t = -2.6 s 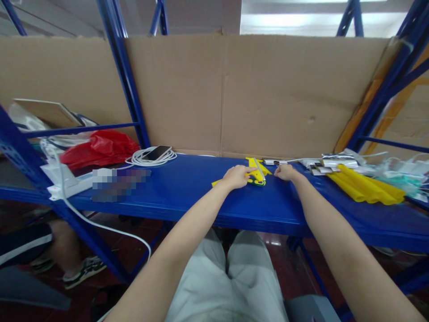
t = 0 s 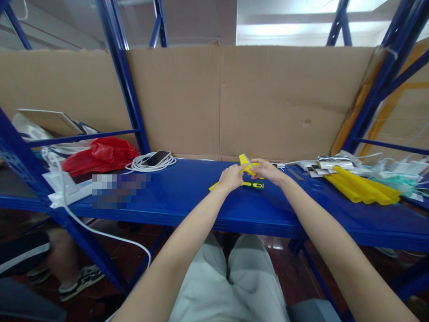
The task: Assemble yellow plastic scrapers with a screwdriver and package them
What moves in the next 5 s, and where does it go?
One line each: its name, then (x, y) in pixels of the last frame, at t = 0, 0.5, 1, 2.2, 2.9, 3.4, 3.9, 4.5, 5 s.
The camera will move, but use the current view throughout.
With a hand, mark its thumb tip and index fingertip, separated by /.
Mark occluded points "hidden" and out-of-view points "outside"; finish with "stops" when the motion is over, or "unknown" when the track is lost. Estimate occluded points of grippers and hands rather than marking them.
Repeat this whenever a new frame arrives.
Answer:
yellow plastic scraper: (245, 165) (246, 168) (237, 171) (237, 178) stops
left hand: (241, 174)/(247, 164) (239, 178)/(253, 167) (243, 169)/(243, 152) (245, 173)/(239, 159) (247, 175)/(244, 161) (247, 175)/(245, 162) (247, 176)/(246, 163) (247, 177)/(246, 164) (247, 173)/(247, 161)
right hand: (250, 170)/(248, 162) (254, 168)/(252, 161) (286, 172)/(282, 165) (282, 173)/(279, 172) (282, 176)/(278, 176) (268, 162)/(265, 163) (251, 162)/(250, 164) (249, 163)/(250, 163) (248, 160)/(248, 158)

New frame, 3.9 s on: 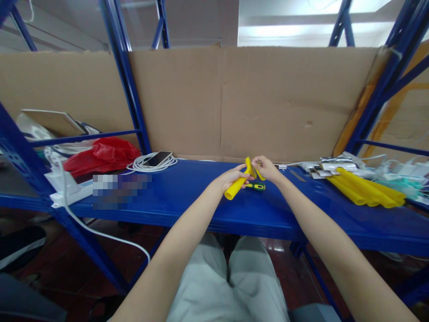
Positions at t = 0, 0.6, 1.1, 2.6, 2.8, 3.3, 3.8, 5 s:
green and yellow screwdriver: (253, 186) (253, 186) (253, 186) (252, 186) (252, 185) (255, 167) (266, 155) (263, 156)
left hand: (248, 177)/(247, 164) (248, 178)/(248, 165) (248, 174)/(248, 162) (239, 171)/(237, 161) (240, 171)/(237, 161) (239, 170)/(235, 161) (239, 172)/(238, 164) (242, 171)/(240, 163)
right hand: (253, 163)/(252, 164) (250, 164)/(251, 163) (249, 161)/(249, 158) (253, 187)/(258, 186) (255, 191)/(257, 186) (257, 162)/(260, 163) (272, 147)/(272, 152) (269, 145)/(272, 152)

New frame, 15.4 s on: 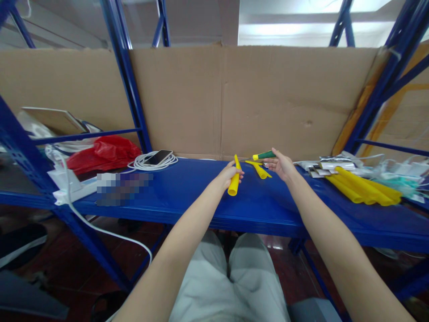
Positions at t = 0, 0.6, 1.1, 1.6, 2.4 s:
green and yellow screwdriver: (261, 156) (259, 164) (255, 175) (269, 180) (274, 180)
left hand: (243, 171)/(235, 160) (239, 170)/(233, 160) (238, 172)/(231, 161) (231, 177)/(232, 167) (233, 175)/(234, 170)
right hand: (271, 148)/(269, 154) (264, 153)/(265, 158) (258, 171)/(261, 174) (273, 177)/(277, 184) (274, 173)/(279, 171)

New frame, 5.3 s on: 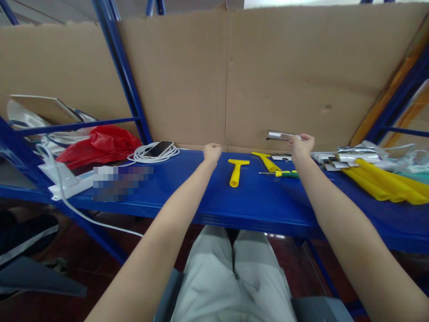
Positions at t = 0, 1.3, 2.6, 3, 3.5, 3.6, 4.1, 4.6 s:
yellow plastic scraper: (237, 172) (230, 165) hidden hidden hidden hidden (220, 151) (242, 159)
black and white packaging card: (282, 137) (261, 137) (244, 150) (243, 148) (240, 148) (241, 148) (242, 148) (239, 150)
left hand: (219, 151)/(222, 146) (235, 164)/(233, 152) unknown
right hand: (288, 136)/(298, 133) (266, 142)/(273, 145) (253, 152)/(257, 152) (252, 153)/(255, 152) (252, 152)/(253, 152) (252, 152)/(253, 152) (251, 152)/(253, 153) (249, 152)/(254, 154)

